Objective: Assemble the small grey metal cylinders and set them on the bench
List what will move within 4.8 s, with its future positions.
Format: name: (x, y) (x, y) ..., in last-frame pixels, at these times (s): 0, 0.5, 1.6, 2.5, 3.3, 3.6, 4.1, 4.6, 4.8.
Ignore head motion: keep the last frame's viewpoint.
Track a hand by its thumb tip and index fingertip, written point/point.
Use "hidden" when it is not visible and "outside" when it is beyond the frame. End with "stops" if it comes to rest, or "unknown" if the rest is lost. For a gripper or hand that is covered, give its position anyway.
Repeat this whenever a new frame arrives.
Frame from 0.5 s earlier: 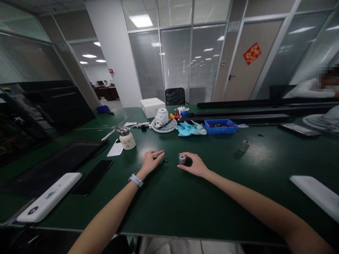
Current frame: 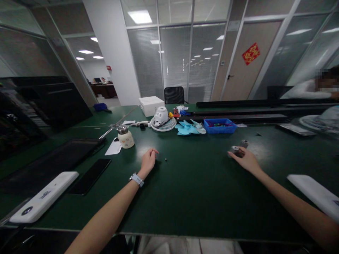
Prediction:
small grey metal cylinder: (236, 150) (253, 152) stops
small grey metal cylinder: (244, 144) (244, 144) (244, 144) (244, 144) (191, 153) (182, 157) (183, 156) (183, 155) (191, 153)
tiny metal insert: (166, 159) (166, 159) (254, 145) hidden hidden hidden hidden hidden hidden
tiny metal insert: hidden hidden hidden hidden hidden (181, 154) (179, 150) (169, 156) (167, 158)
left hand: (154, 152)/(158, 153) (153, 152)/(158, 154) (155, 153)/(159, 154) (155, 153)/(160, 155) (162, 153)/(165, 152) (180, 156)/(179, 153) (176, 151)/(176, 150) (168, 156)/(167, 153) (162, 149)/(164, 149)
right hand: (229, 153)/(233, 149) (216, 149)/(218, 142) (254, 146)/(257, 146) (251, 144)/(260, 143) (190, 155)/(188, 149) (180, 161)/(178, 151) (179, 162)/(179, 155) (180, 160)/(179, 152) (189, 157)/(187, 150)

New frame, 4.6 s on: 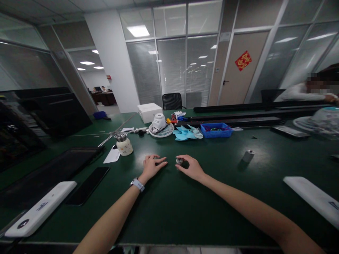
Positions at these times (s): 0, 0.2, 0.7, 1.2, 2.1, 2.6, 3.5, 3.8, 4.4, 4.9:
small grey metal cylinder: (248, 156) (248, 156) (248, 156) (248, 156) (248, 156) (248, 156) (185, 161) (178, 164) (178, 163) (194, 160)
small grey metal cylinder: (180, 162) (187, 159) (239, 145) stops
tiny metal insert: hidden hidden hidden hidden hidden hidden hidden (178, 161) (166, 161) (164, 164)
tiny metal insert: (167, 162) (165, 164) (165, 164) (165, 164) (240, 142) (239, 143) hidden hidden hidden hidden
left hand: (166, 162)/(165, 159) (160, 156)/(162, 155) (160, 155)/(162, 156) (155, 153)/(158, 155) (156, 153)/(159, 158) (157, 154)/(160, 159) (172, 162)/(172, 159) (178, 163)/(178, 158) (165, 163)/(164, 161) (157, 157)/(160, 156)
right hand: (178, 166)/(176, 158) (186, 163)/(184, 156) (236, 146)/(240, 142) (163, 166)/(164, 163) (241, 141)/(241, 142) (240, 142)/(242, 143) (182, 168)/(184, 150) (175, 172)/(177, 155) (176, 171)/(176, 162) (192, 166)/(191, 158)

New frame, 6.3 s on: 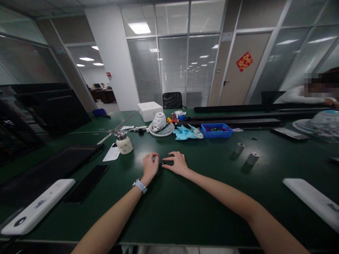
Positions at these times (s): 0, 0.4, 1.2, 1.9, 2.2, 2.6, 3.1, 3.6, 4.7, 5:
small grey metal cylinder: (239, 148) (239, 148) (239, 148) (239, 148) (198, 157) (178, 164) (178, 164) (180, 162) (242, 149) (242, 149)
tiny metal insert: (162, 164) (187, 158) (254, 153) hidden hidden hidden hidden hidden hidden hidden
tiny metal insert: hidden hidden hidden hidden hidden (179, 160) (168, 161) (166, 165) stops
left hand: (157, 156)/(158, 156) (157, 156)/(158, 156) (156, 156)/(158, 156) (157, 156)/(159, 156) (159, 156)/(160, 156) (176, 162)/(177, 159) (166, 161)/(166, 160) (156, 153)/(159, 153) (158, 154)/(160, 157) (159, 154)/(160, 158)
right hand: (163, 165)/(164, 160) (190, 159)/(188, 157) (257, 155)/(256, 154) (236, 145)/(239, 142) (196, 157)/(195, 145) (175, 174)/(177, 156) (176, 171)/(175, 162) (178, 167)/(178, 160) (168, 166)/(169, 159) (166, 166)/(166, 163)

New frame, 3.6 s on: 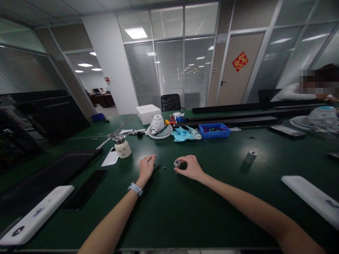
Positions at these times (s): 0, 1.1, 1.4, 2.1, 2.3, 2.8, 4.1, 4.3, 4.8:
small grey metal cylinder: (250, 157) (250, 157) (250, 157) (250, 157) (250, 157) hidden (175, 168) (175, 168) (185, 165)
small grey metal cylinder: (177, 164) (238, 149) stops
tiny metal insert: hidden hidden hidden hidden hidden hidden (173, 161) (164, 167) (163, 170)
tiny metal insert: (165, 168) (165, 168) (164, 167) (241, 143) (241, 143) hidden hidden hidden hidden
left hand: (154, 156)/(157, 156) (156, 157)/(158, 160) (157, 157)/(159, 160) (157, 157)/(159, 160) (157, 157)/(159, 161) (157, 158)/(159, 161) (171, 163)/(172, 160) (163, 168)/(164, 165) (155, 157)/(158, 160)
right hand: (176, 169)/(176, 162) (167, 168)/(167, 161) (165, 168)/(165, 166) (242, 144)/(242, 144) (242, 143)/(242, 144) unknown

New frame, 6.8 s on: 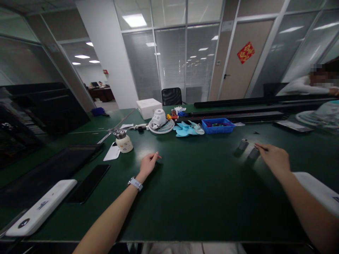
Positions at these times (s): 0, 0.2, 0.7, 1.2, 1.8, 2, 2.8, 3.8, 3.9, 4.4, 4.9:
small grey metal cylinder: (243, 145) (243, 145) (243, 145) (244, 142) (177, 160) (176, 162) (175, 162) (239, 144) (240, 144) (247, 145) (247, 145)
tiny metal insert: hidden hidden hidden hidden hidden (176, 158) (169, 152) (163, 164) (163, 164) (163, 164) (201, 140)
left hand: (158, 153)/(160, 158) (158, 153)/(160, 158) (158, 152)/(160, 158) (158, 153)/(160, 158) (159, 153)/(161, 159) (163, 153)/(164, 153) (169, 153)/(168, 152) (158, 153)/(161, 156) (158, 153)/(161, 156) (155, 151)/(158, 156) (155, 152)/(158, 157)
right hand: (257, 147)/(256, 145) (258, 147)/(257, 145) (257, 147)/(257, 146) (240, 143)/(242, 139) (176, 165)/(175, 153) (177, 168)/(180, 147) (178, 171)/(177, 156) (234, 145)/(236, 143) (241, 145)/(245, 144) (166, 165)/(165, 159) (204, 142)/(202, 141)

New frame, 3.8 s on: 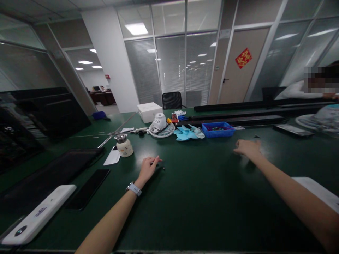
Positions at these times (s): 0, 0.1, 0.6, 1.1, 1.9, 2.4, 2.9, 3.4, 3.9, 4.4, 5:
small grey metal cylinder: (255, 158) (255, 158) (255, 158) (255, 158) (255, 158) (256, 156) (183, 167) (180, 168) (179, 168) (191, 165) (265, 159)
small grey metal cylinder: (239, 148) (240, 148) (248, 150) stops
tiny metal insert: hidden hidden hidden hidden hidden hidden hidden (180, 164) (167, 167) (166, 171) (166, 171)
tiny metal insert: (164, 169) (164, 169) (164, 169) (201, 145) (248, 144) hidden hidden hidden hidden hidden hidden
left hand: (159, 158)/(161, 161) (159, 158)/(161, 161) (155, 156)/(159, 160) (156, 156)/(159, 161) (156, 157)/(159, 162) (157, 157)/(159, 162) (157, 157)/(160, 162) (178, 163)/(179, 160) (166, 168)/(167, 165) (155, 159)/(161, 160) (155, 162)/(155, 168)
right hand: (234, 150)/(237, 148) (242, 149)/(246, 149) (167, 170)/(165, 164) (204, 146)/(202, 145) (249, 144)/(248, 144) (248, 158)/(255, 154) (183, 174)/(180, 163) (178, 177)/(177, 162) (178, 177)/(178, 165) (190, 171)/(189, 163) (253, 155)/(272, 150)

